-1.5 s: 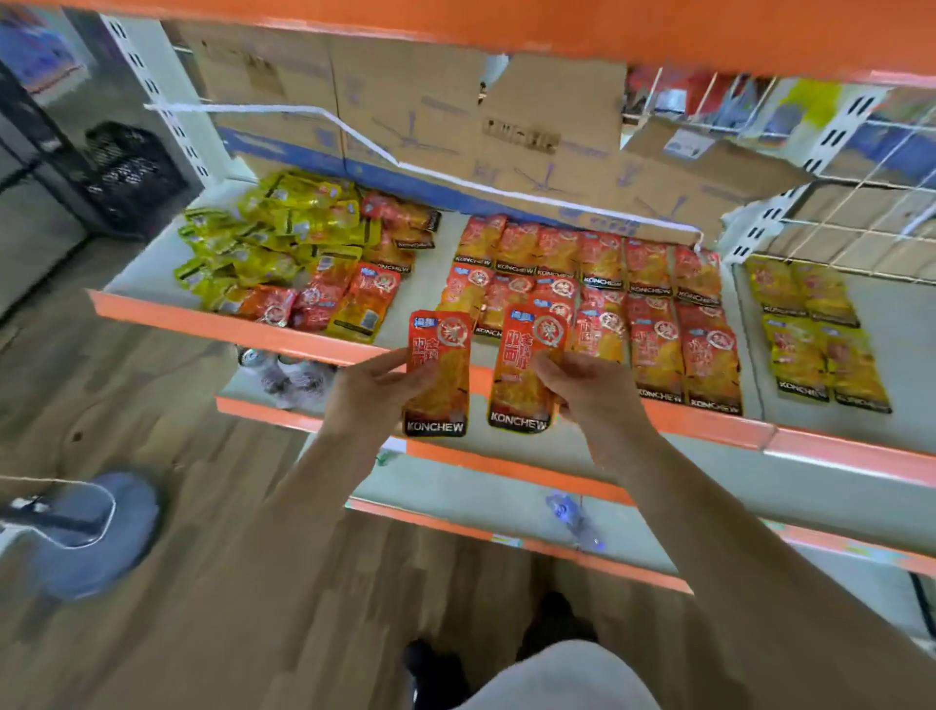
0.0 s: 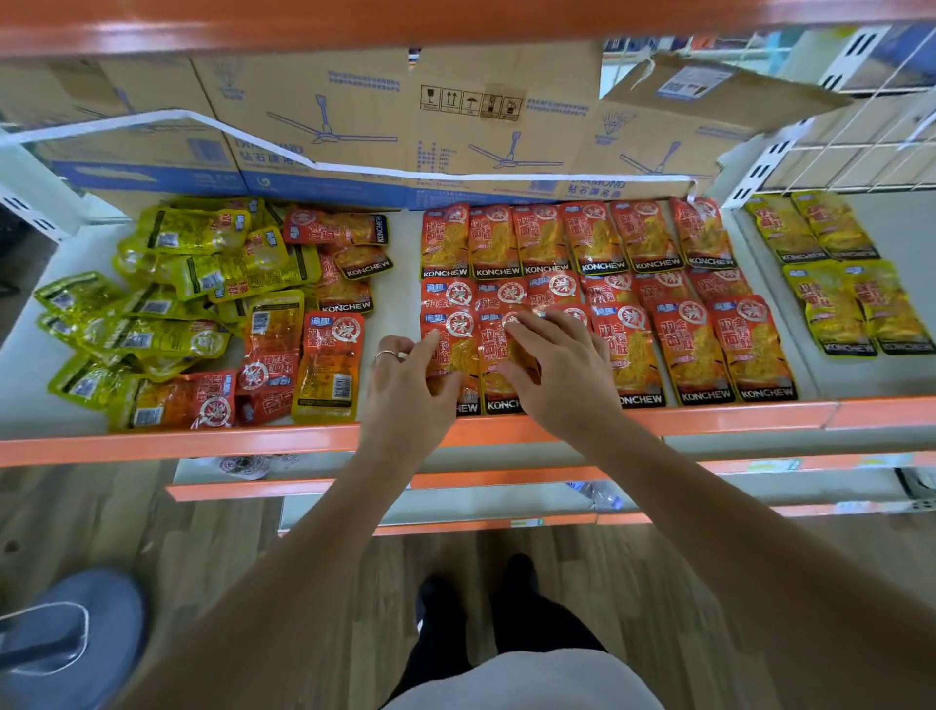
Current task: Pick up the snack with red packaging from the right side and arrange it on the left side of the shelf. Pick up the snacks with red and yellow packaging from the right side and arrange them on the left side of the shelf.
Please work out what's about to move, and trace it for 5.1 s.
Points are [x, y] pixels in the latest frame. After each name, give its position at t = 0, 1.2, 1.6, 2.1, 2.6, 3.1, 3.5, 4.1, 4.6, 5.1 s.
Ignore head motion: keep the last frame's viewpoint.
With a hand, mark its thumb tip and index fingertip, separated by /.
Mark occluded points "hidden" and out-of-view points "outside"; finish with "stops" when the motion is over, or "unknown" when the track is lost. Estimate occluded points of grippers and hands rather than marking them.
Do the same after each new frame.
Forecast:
left hand: [461, 369]/[432, 327] [821, 358]/[780, 290] outside outside outside outside outside outside outside outside
right hand: [501, 361]/[511, 320] [879, 342]/[885, 276] outside outside outside outside outside outside outside outside

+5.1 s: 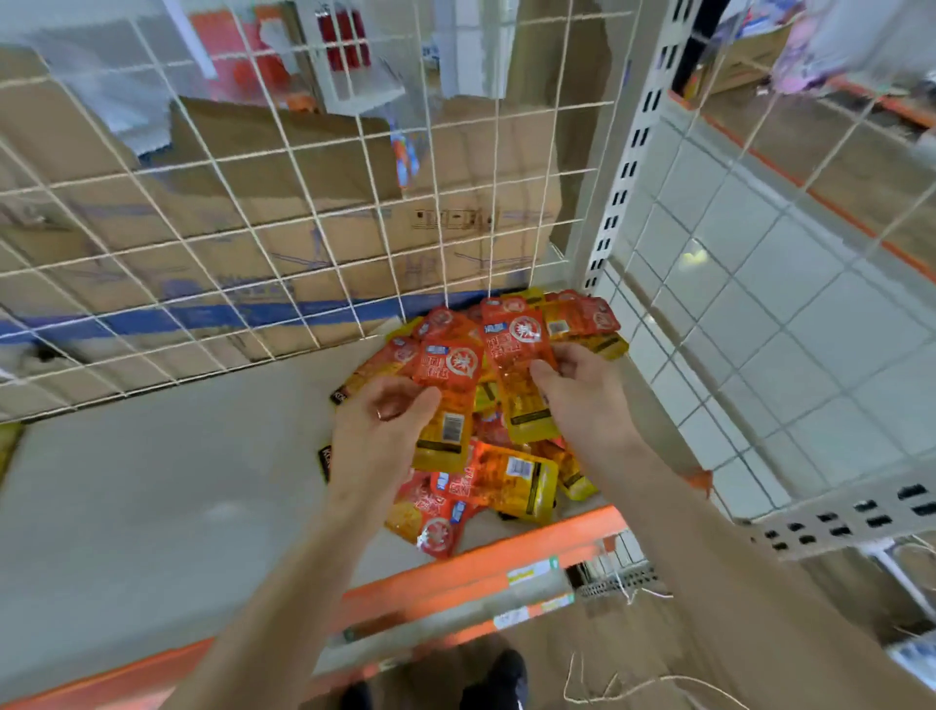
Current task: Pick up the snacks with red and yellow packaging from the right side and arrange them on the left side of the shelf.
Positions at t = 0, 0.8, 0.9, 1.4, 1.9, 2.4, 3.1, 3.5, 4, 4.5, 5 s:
red KONCHEW snack packet: [446, 403] outside outside outside outside outside outside outside outside outside outside
red KONCHEW snack packet: [522, 375] outside outside outside outside outside outside outside outside outside outside
left hand: [441, 388]/[433, 391] outside outside outside outside outside outside outside outside outside outside
right hand: [535, 360]/[528, 355] outside/[31, 572] outside outside outside outside outside outside outside outside outside

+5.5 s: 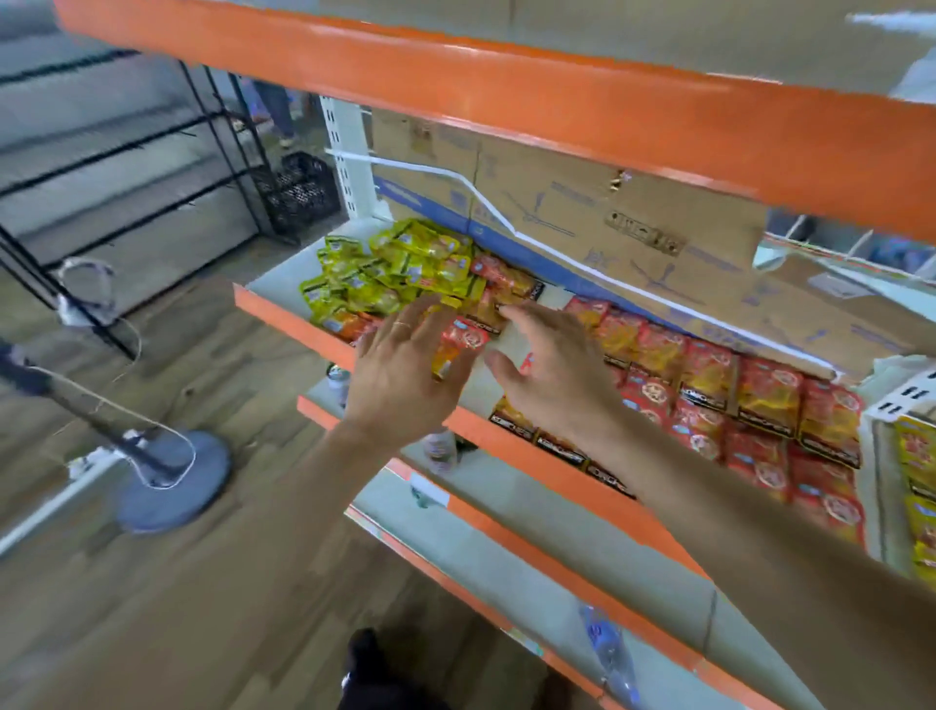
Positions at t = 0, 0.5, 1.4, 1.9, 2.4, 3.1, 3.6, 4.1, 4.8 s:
yellow KONCHEW snack packet: hidden hidden [383, 296] [384, 300] [369, 277] [460, 382] [614, 472] outside outside
yellow KONCHEW snack packet: hidden hidden [414, 265] [426, 272] [433, 268] [546, 423] [769, 582] outside outside
left hand: [468, 348]/[453, 320] [327, 298]/[330, 272] [376, 309]/[381, 288] [361, 303]/[382, 296] [363, 267]/[366, 266] [457, 366]/[455, 364] [607, 452]/[613, 442] outside outside
right hand: [487, 351]/[503, 308] [362, 291]/[389, 260] [437, 292]/[449, 262] [444, 294]/[440, 267] [422, 296]/[434, 286] [528, 438]/[522, 416] [739, 615]/[749, 595] outside outside

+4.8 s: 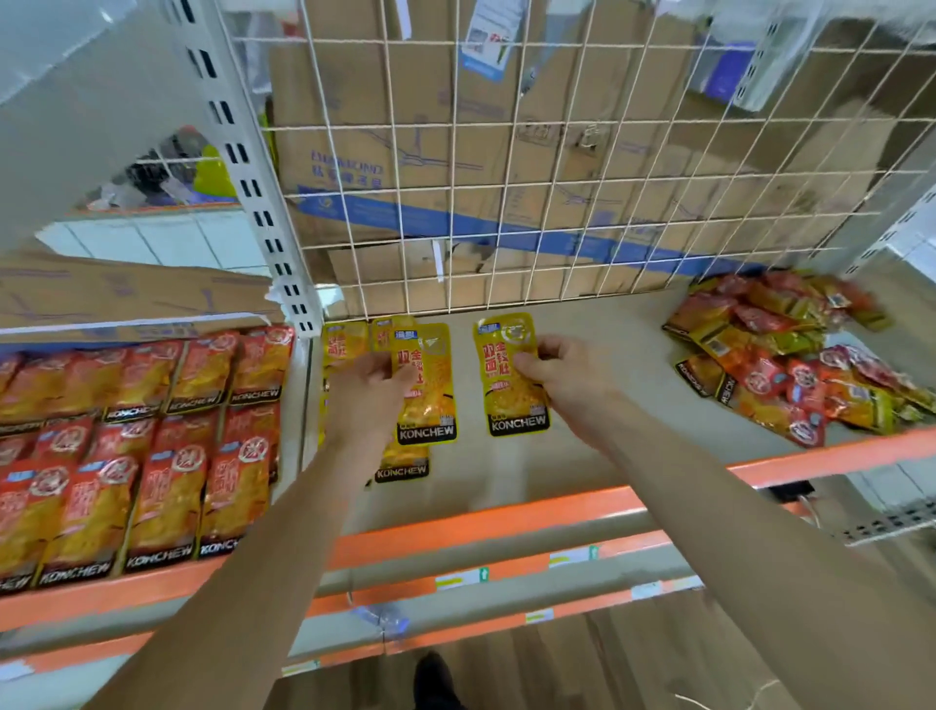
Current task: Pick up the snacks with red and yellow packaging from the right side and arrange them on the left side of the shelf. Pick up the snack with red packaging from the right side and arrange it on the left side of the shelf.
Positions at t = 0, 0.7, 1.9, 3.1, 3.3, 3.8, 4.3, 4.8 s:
yellow KONCHEW snack packet: [421, 384] [435, 348] [439, 341] hidden hidden hidden hidden hidden
yellow KONCHEW snack packet: [510, 375] [478, 342] stops
red KONCHEW snack packet: hidden hidden hidden hidden [788, 291] [788, 291] [800, 300] [791, 314]
red KONCHEW snack packet: hidden hidden hidden [849, 291] [849, 291] [849, 291] [845, 306] [854, 311]
left hand: [410, 364]/[410, 373] [423, 333]/[405, 336] [448, 357]/[432, 338] [848, 330]/[806, 295] [884, 324]/[845, 285] [856, 306]/[824, 273] [840, 313]/[807, 295] [826, 300]/[776, 277]
right hand: [512, 363]/[504, 355] [481, 322]/[482, 319] [470, 356]/[461, 332] [886, 324]/[893, 283] [912, 323]/[910, 288] [864, 322]/[859, 279] [865, 323]/[840, 293] [851, 309]/[887, 309]

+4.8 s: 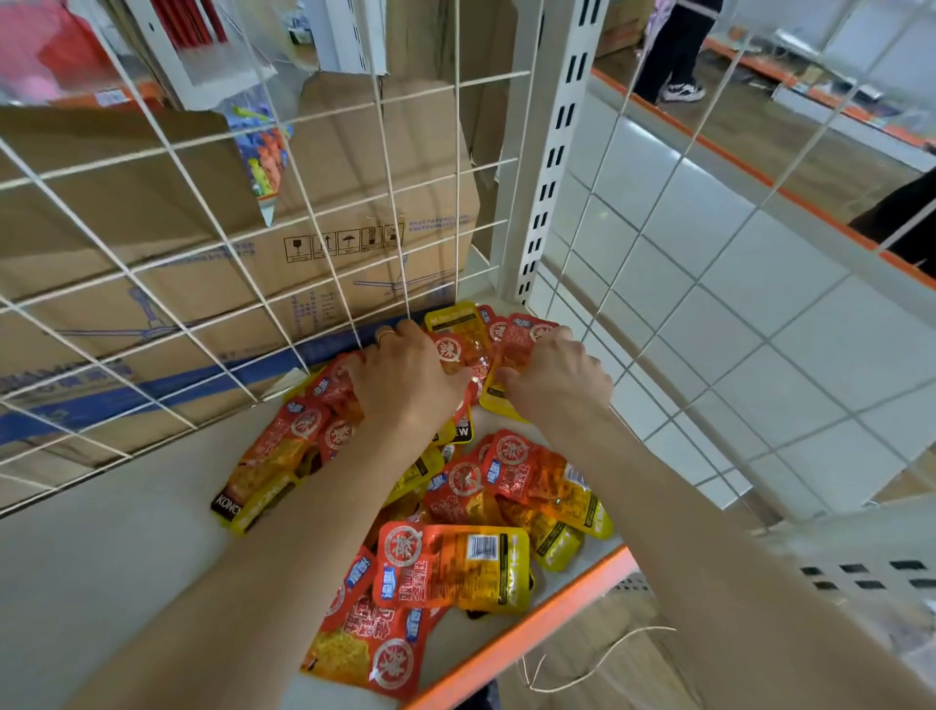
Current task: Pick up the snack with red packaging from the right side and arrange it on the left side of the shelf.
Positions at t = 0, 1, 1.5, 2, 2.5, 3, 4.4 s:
red KONCHEW snack packet: [452, 378] [277, 444] hidden hidden hidden hidden hidden
red KONCHEW snack packet: [512, 366] [454, 437] hidden hidden hidden hidden hidden
left hand: [470, 363]/[407, 339] [260, 374]/[264, 343] unknown
right hand: [505, 365]/[552, 351] [479, 400]/[438, 385] unknown

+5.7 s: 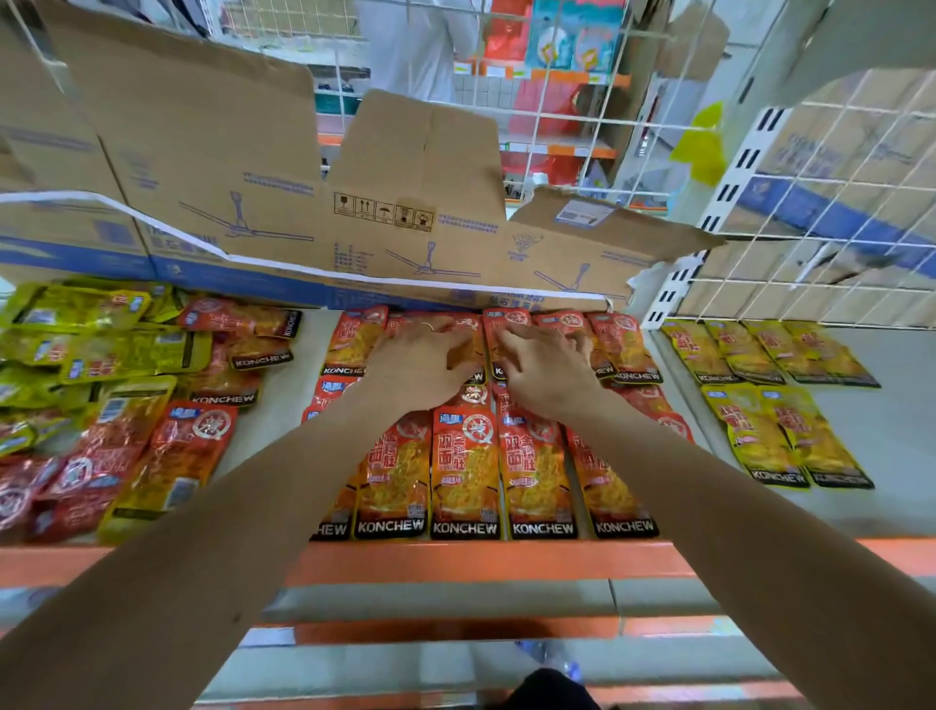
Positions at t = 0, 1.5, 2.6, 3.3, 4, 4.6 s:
red KONCHEW snack packet: [462, 343] [763, 373] hidden hidden hidden hidden
red KONCHEW snack packet: [507, 341] [833, 371] hidden hidden hidden hidden
left hand: [476, 360]/[471, 330] outside outside outside outside outside
right hand: [503, 356]/[497, 336] outside outside outside outside outside

